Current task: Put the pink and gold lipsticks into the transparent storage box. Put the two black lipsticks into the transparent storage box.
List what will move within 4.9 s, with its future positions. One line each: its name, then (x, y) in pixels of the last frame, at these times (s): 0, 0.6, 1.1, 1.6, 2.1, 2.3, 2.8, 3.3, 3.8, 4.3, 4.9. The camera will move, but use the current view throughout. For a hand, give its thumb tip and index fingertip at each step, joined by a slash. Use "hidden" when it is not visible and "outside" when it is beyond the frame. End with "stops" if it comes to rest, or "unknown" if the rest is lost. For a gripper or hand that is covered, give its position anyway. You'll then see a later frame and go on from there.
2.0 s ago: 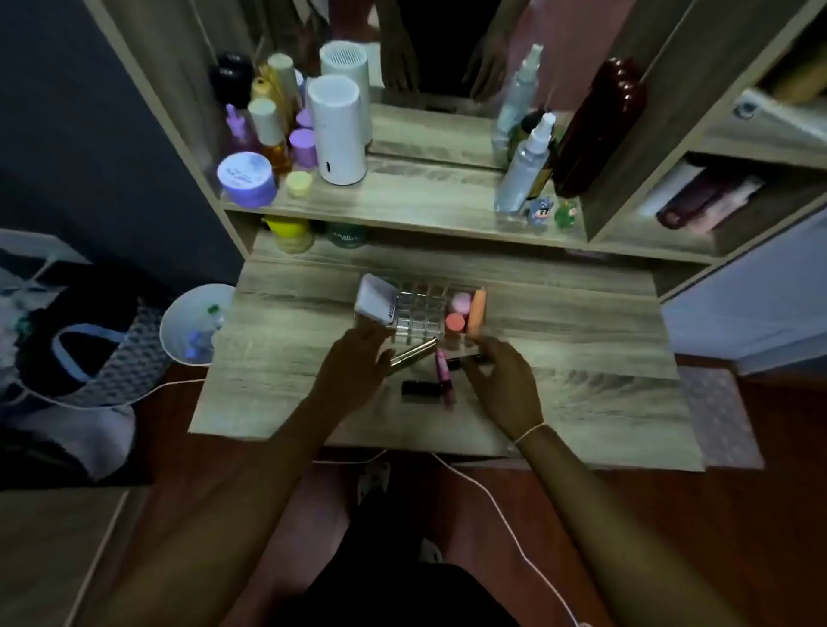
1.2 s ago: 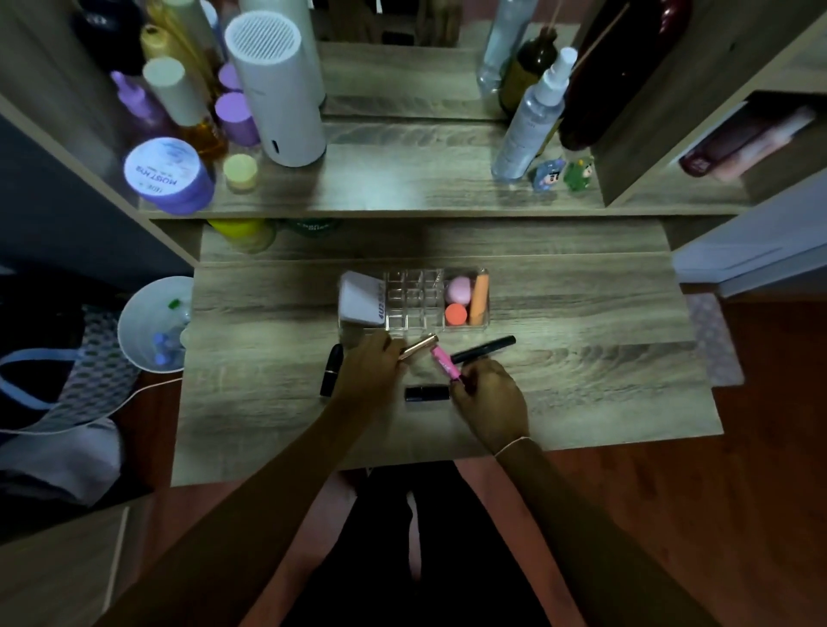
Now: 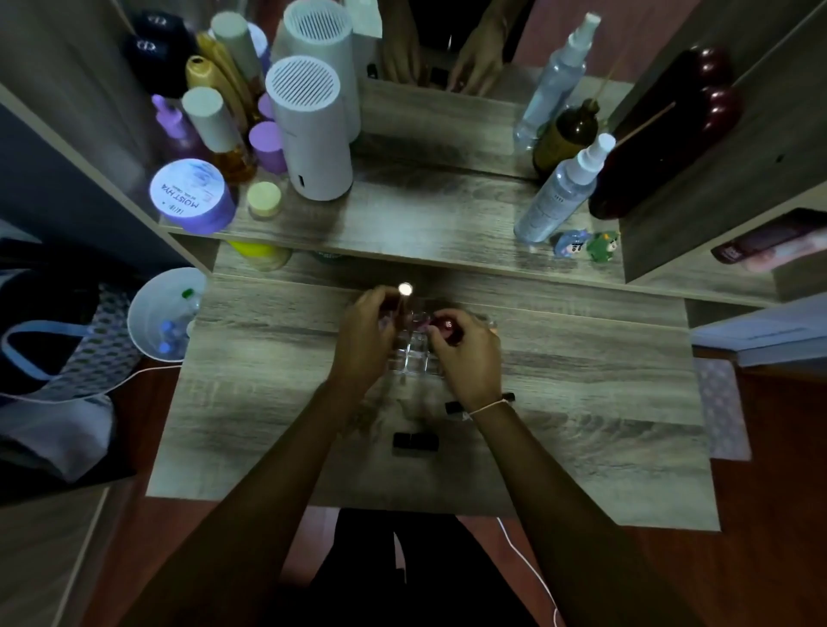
square black lipstick: (415, 441) (415, 441) (415, 441) (419, 441) (397, 411) (397, 364) (400, 335) stops
slim black lipstick: (479, 402) (479, 402) (479, 402) (478, 397) (464, 418) (464, 411) (474, 397) (448, 352) (437, 343) (432, 345) (430, 351)
left hand: (399, 318)/(402, 295) (401, 327)/(400, 303) (384, 360)/(366, 326) (424, 462)/(418, 424) (405, 421)/(400, 404) (404, 379)/(400, 362) (392, 348)/(397, 334) (394, 346)/(396, 332) (401, 365)/(392, 338) (380, 425)/(373, 378) (328, 416)/(312, 385)
right hand: (430, 327)/(434, 316) (429, 336)/(436, 316) (471, 364)/(473, 356) (484, 421)/(486, 389) (464, 436)/(477, 427) (463, 427)/(472, 426) (461, 410)/(473, 405) (438, 356)/(448, 347) (429, 349)/(436, 339) (420, 350)/(431, 340) (447, 377)/(462, 356)

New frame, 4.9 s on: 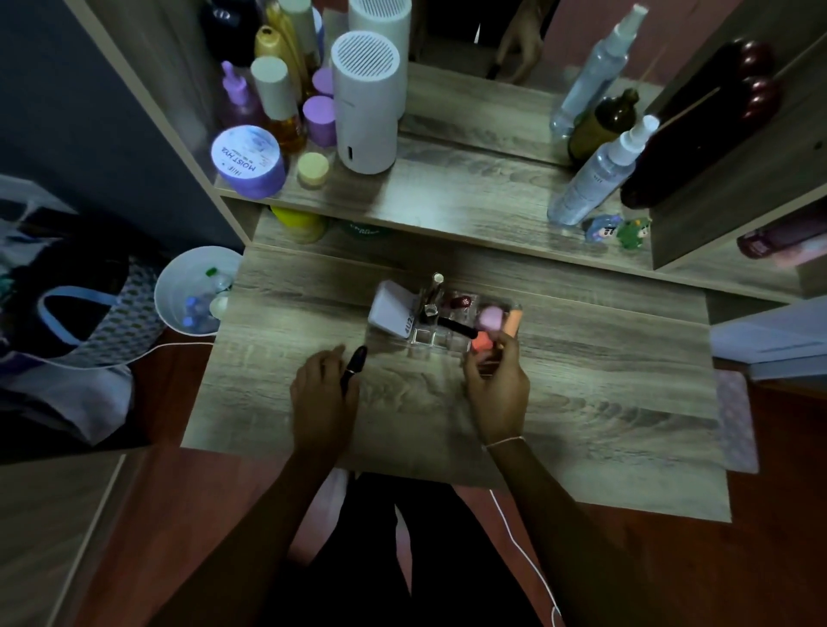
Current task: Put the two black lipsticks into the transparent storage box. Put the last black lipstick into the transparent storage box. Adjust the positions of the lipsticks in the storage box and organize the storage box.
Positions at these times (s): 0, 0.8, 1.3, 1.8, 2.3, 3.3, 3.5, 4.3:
bullet-shaped black lipstick: (353, 367) (394, 356) (418, 325) (424, 330) stops
left hand: (356, 383)/(342, 353) (406, 366)/(403, 354) (422, 336)/(423, 321) (428, 339)/(425, 322) (390, 339)/(390, 331) (374, 367)/(368, 325) (360, 350)/(346, 312) (422, 352)/(432, 312)
right hand: (473, 353)/(489, 333) (443, 414)/(458, 386) (442, 415)/(457, 385) (441, 416)/(457, 385) (442, 412)/(457, 383) (492, 360)/(520, 327) (495, 341)/(513, 317) (453, 320)/(461, 299)

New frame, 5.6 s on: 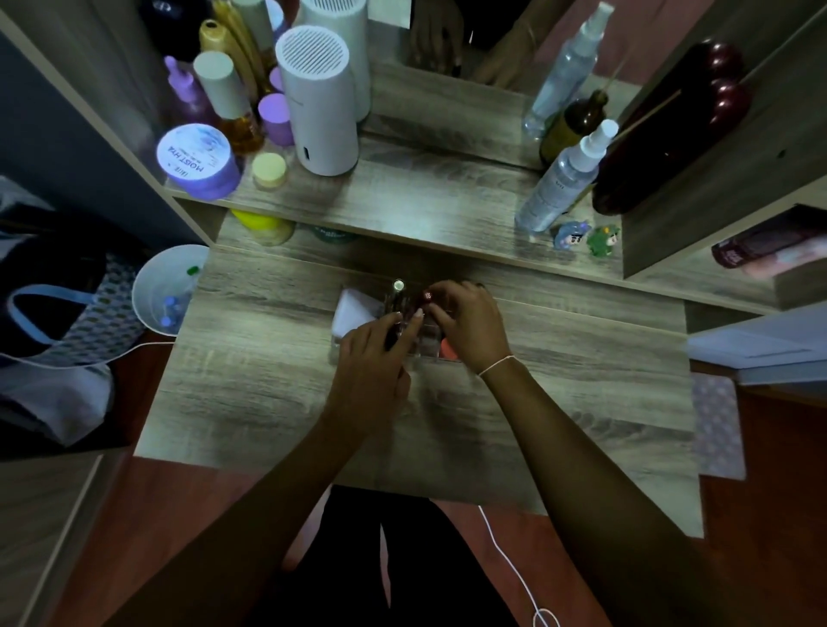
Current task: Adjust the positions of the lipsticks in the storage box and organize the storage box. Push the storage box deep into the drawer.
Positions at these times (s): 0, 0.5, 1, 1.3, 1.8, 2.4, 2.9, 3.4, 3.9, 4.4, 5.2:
pink lipstick tube: (425, 299) (417, 297) (632, 320) stops
transparent makeup storage box: (411, 331) (411, 331) (411, 331) (411, 331) (412, 329) (418, 330) (467, 340) (513, 348) (566, 352) (601, 351) (609, 350)
left hand: (402, 376)/(412, 318) (399, 371)/(409, 316) (363, 372)/(359, 325) (351, 372)/(335, 316) (345, 374)/(344, 325) (354, 377)/(341, 319) (401, 387)/(400, 329) (448, 393)/(439, 339) (501, 399)/(492, 345) (540, 400)/(531, 342) (552, 398)/(543, 340)
right hand: (431, 307)/(429, 293) (427, 308)/(429, 289) (490, 333)/(500, 305) (465, 386)/(486, 339) (444, 392)/(484, 339) (459, 388)/(491, 342) (505, 389)/(541, 355) (546, 398)/(582, 366) (598, 398)/(635, 370) (631, 395)/(669, 364) (637, 391)/(674, 366)

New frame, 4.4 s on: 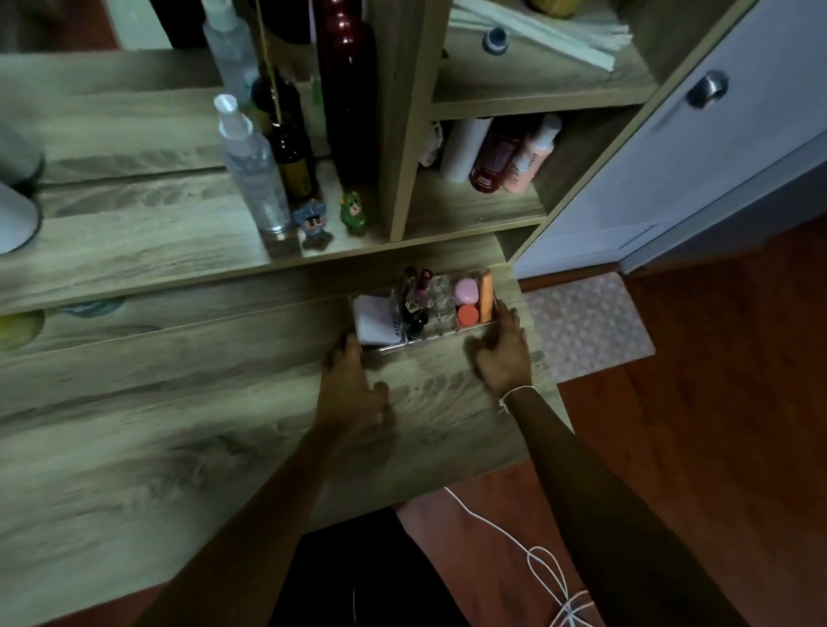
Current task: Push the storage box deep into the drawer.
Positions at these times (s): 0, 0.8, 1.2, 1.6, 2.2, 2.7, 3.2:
slim black lipstick: (419, 317) (419, 317) (430, 310) (450, 295) (444, 289) (441, 290) (438, 296)
left hand: (382, 385)/(356, 331) (392, 378)/(366, 324) (371, 377)/(333, 322) (394, 382)/(381, 334) (397, 400)/(393, 345) (399, 396)/(392, 345) (393, 405)/(396, 350)
right hand: (469, 341)/(493, 298) (475, 334)/(500, 297) (425, 323)/(435, 294) (452, 299)/(451, 286) (443, 292)/(444, 287) (441, 297)/(445, 286) (463, 314)/(466, 302)

